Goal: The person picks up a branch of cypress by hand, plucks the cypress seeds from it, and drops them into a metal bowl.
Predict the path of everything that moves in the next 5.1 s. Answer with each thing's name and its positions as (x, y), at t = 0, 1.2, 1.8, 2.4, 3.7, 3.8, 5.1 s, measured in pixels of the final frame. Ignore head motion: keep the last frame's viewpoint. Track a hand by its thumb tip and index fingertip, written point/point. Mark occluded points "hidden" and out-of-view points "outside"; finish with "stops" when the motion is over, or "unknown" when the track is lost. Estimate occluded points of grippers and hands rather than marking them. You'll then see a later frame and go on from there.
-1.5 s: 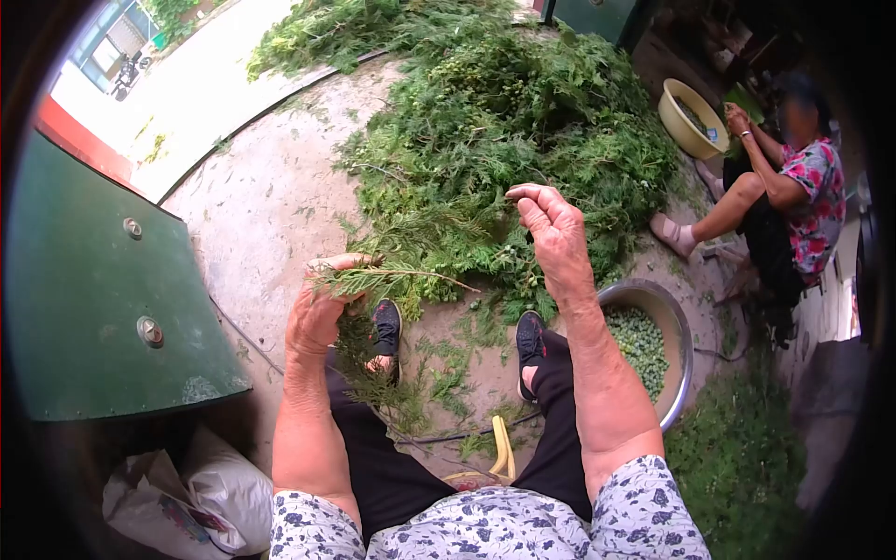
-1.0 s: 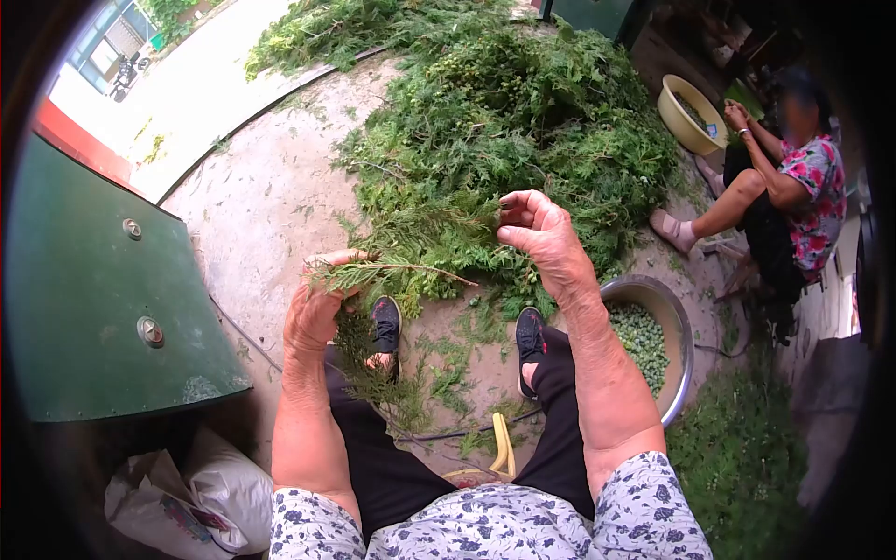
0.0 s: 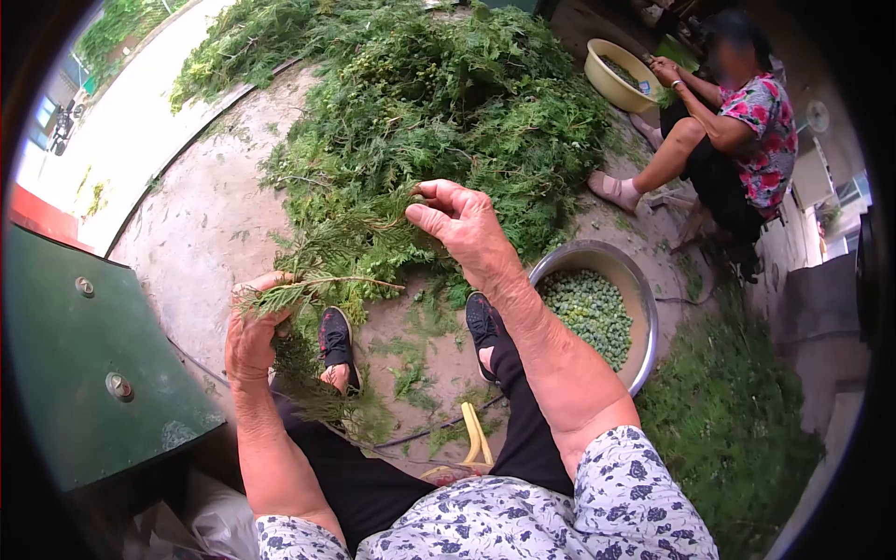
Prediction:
long leafy cypress branch: (322, 273) (340, 294) (357, 300) (358, 285) (240, 307) (238, 308) (250, 274)
left hand: (279, 300)/(288, 284) (310, 314)/(319, 291) (327, 324)/(341, 303) (330, 314)/(333, 295) (207, 280)/(214, 264) (202, 282)/(209, 266) (256, 290)/(259, 271)
right hand: (408, 215)/(410, 197) (460, 179)/(463, 164) (484, 176)/(474, 175) (466, 178)/(456, 186) (604, 263)/(602, 256) (620, 269)/(617, 263) (306, 295)/(283, 259)

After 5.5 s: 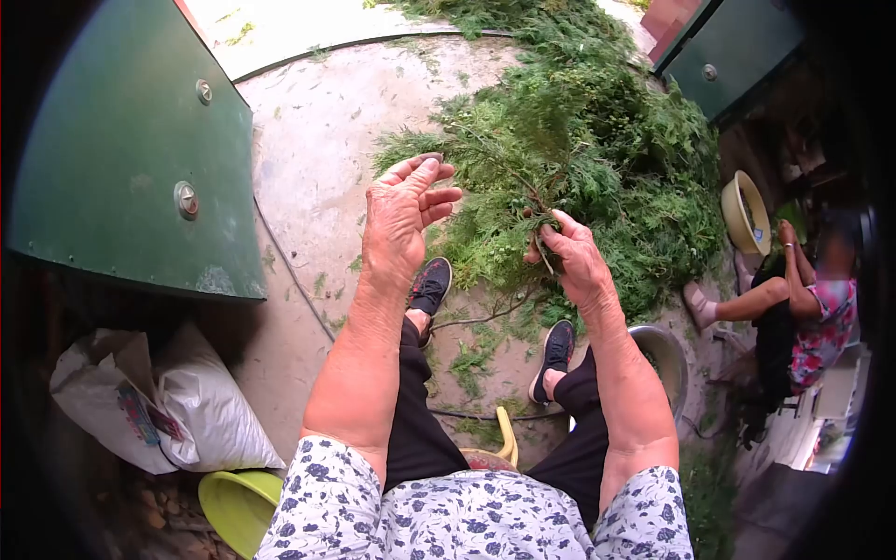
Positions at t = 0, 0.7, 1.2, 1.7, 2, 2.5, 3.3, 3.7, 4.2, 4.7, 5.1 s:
long leafy cypress branch: (529, 196) (487, 234) hidden hidden hidden hidden hidden hidden hidden hidden hidden
small cluster of green cypress seeds: hidden hidden hidden (521, 294) (521, 294) (521, 294) (521, 294) (521, 294) (521, 294) (508, 295) (590, 275)
left hand: (435, 161)/(439, 158) (389, 159)/(393, 157) (387, 168)/(396, 162) (409, 176)/(413, 167) (390, 179)/(404, 169) (412, 187)/(414, 174) (435, 193)/(441, 179) (448, 195)/(456, 183) (448, 193)/(452, 182) (441, 183)/(446, 176) (463, 191)/(469, 183)
right hand: (543, 225)/(529, 216) (516, 207)/(520, 204) (532, 243)/(529, 241) (490, 365)/(492, 364) (481, 369)/(488, 366) (476, 351)/(477, 347) (519, 336)/(514, 331) (528, 348)/(533, 349) (527, 299)/(531, 298) (511, 293)/(511, 288) (590, 277)/(587, 270)

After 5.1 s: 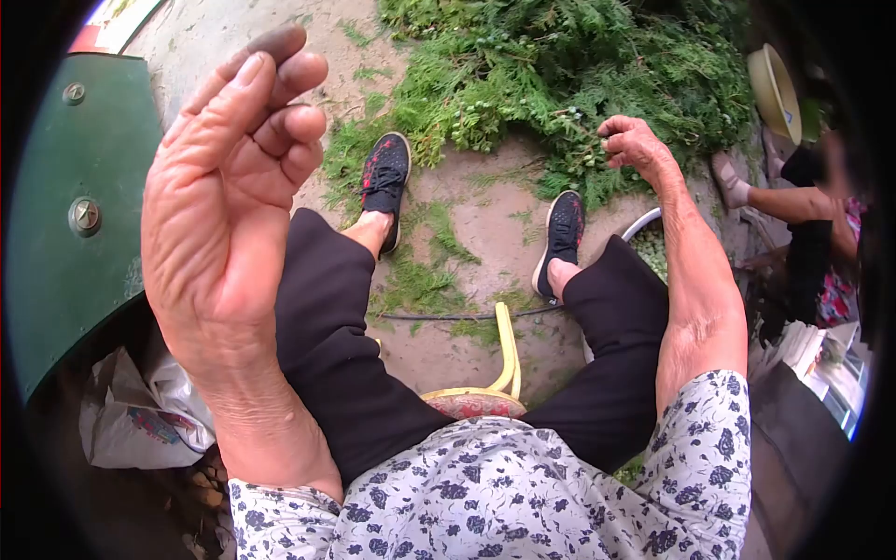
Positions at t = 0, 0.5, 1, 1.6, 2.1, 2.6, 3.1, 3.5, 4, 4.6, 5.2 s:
forked cypress branch with green seeds: (581, 140) (581, 140) (581, 140) (581, 140) (586, 139) (703, 132) (759, 325) (705, 467) (693, 512) (698, 484) (681, 516)
small cluster of green cypress seeds: (605, 141) (631, 190) (711, 230) hidden hidden hidden hidden hidden hidden hidden hidden
left hand: (244, 77)/(285, 42) (601, 182)/(592, 135) (570, 301)/(572, 280) (526, 344)/(514, 342) (564, 343)/(592, 300) (598, 291)/(613, 261) (726, 291)/(720, 285) (715, 459)/(709, 444) (697, 521)/(702, 512) (649, 500)/(675, 496) (654, 519)/(682, 501)
right hand: (606, 146)/(600, 135) (657, 194)/(641, 147) (722, 233)/(719, 207) (648, 202)/(641, 191) (614, 155)/(614, 147) (701, 155)/(694, 166) (732, 362)/(712, 361) (691, 459)/(685, 442) (675, 525)/(697, 529) (674, 523)/(674, 516) (688, 499)/(688, 494)

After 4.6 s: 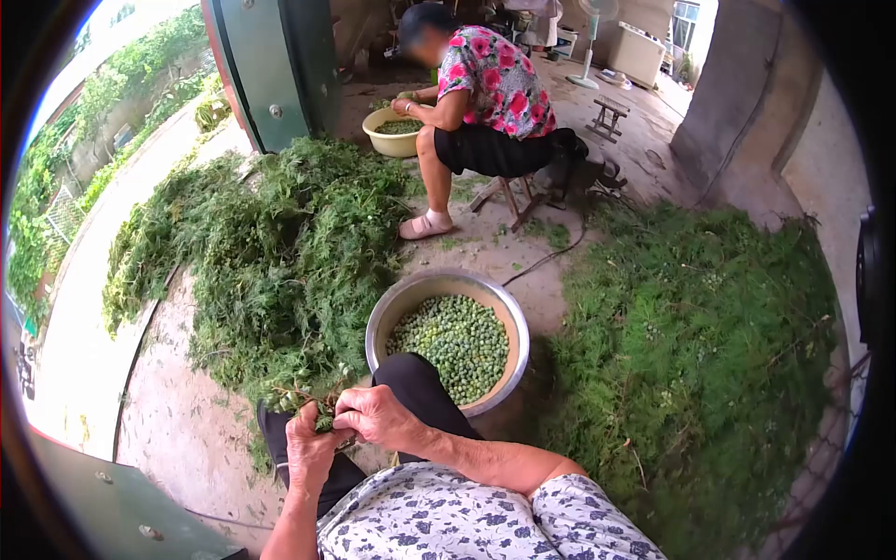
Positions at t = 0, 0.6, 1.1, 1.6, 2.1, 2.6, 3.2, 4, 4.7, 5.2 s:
forked cypress branch with green seeds: (311, 396) (304, 410) (339, 408) (352, 410) (339, 424) (348, 431) (345, 441) stops
left hand: (348, 432)/(339, 413) (320, 433)/(309, 410) (346, 427)/(338, 397) (351, 419)/(347, 398) (340, 429)/(337, 412) (342, 430)/(348, 430) (333, 435)/(338, 434) (345, 440)/(347, 436) stops
right hand: (336, 421)/(343, 419) (341, 404)/(334, 404) (360, 406)/(353, 405) (359, 424)/(353, 420) (384, 386)/(380, 384) (359, 411)/(359, 405) (362, 415)/(358, 420) (361, 427)/(352, 430) (368, 417)/(364, 413) (361, 431)/(356, 429)

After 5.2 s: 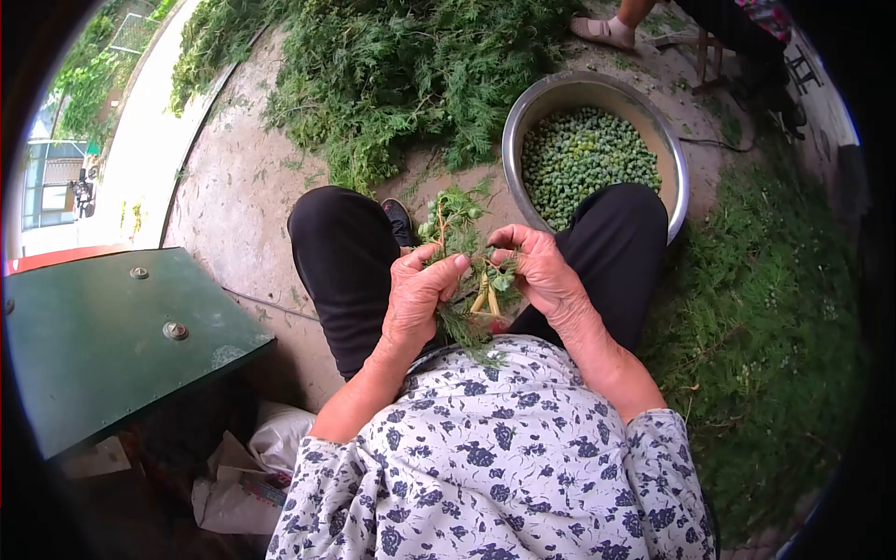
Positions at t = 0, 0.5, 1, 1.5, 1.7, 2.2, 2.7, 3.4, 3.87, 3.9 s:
forked cypress branch with green seeds: (459, 256) (448, 247) (427, 232) (438, 228) (433, 234) (448, 229) (461, 220) (447, 210) stops
left hand: (464, 260)/(459, 258) (448, 248)/(447, 244) (444, 236)/(439, 230) (459, 232)/(442, 213) (456, 233)/(444, 219) (510, 255)/(483, 232) (506, 243)/(487, 231) (496, 249)/(479, 221) (486, 240)/(474, 219) (485, 241)/(474, 221)
right hand: (495, 253)/(486, 245) (514, 235)/(498, 230) (523, 225)/(504, 215) (506, 231)/(499, 220) (528, 213)/(516, 205) (519, 210)/(512, 198) (523, 209)/(513, 199) (522, 212)/(509, 204) (520, 217)/(512, 207) (519, 220)/(512, 208)

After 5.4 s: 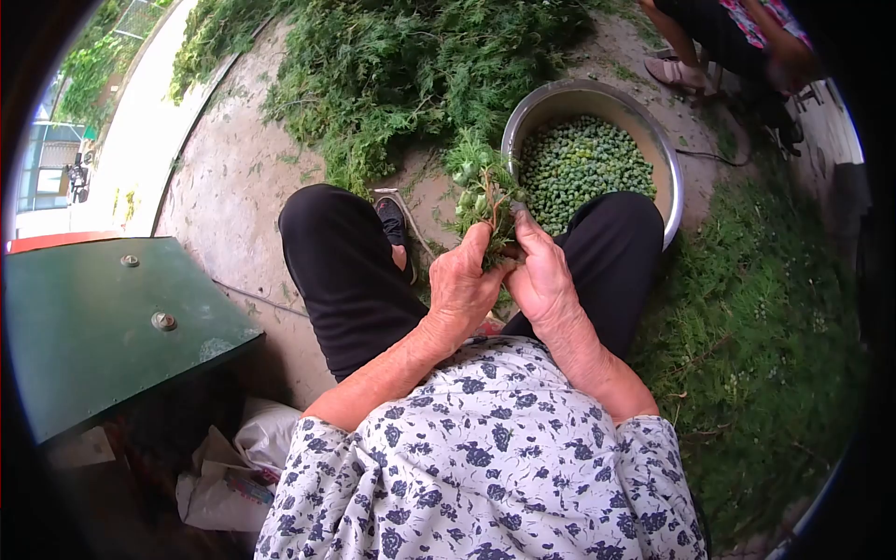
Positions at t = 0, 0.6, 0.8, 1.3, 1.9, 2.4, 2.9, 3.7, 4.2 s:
forked cypress branch with green seeds: (486, 207) (500, 212) (503, 207) (488, 216) (469, 236) (470, 234) (475, 239) (464, 239) (464, 238)
left hand: (507, 263)/(493, 235) (502, 267)/(493, 241) (507, 270)/(496, 243) (507, 256)/(500, 224) (482, 237)/(465, 212) (472, 235)/(468, 217) (483, 245)/(477, 258) (477, 245)/(465, 254) (467, 239)/(469, 254)
right hand: (523, 211)/(498, 206) (527, 216)/(493, 215) (527, 216)/(497, 214) (528, 218)/(494, 217) (499, 234)/(494, 227) (533, 213)/(519, 217) (521, 221)/(515, 215) (515, 227)/(510, 229) (511, 238)/(503, 221)

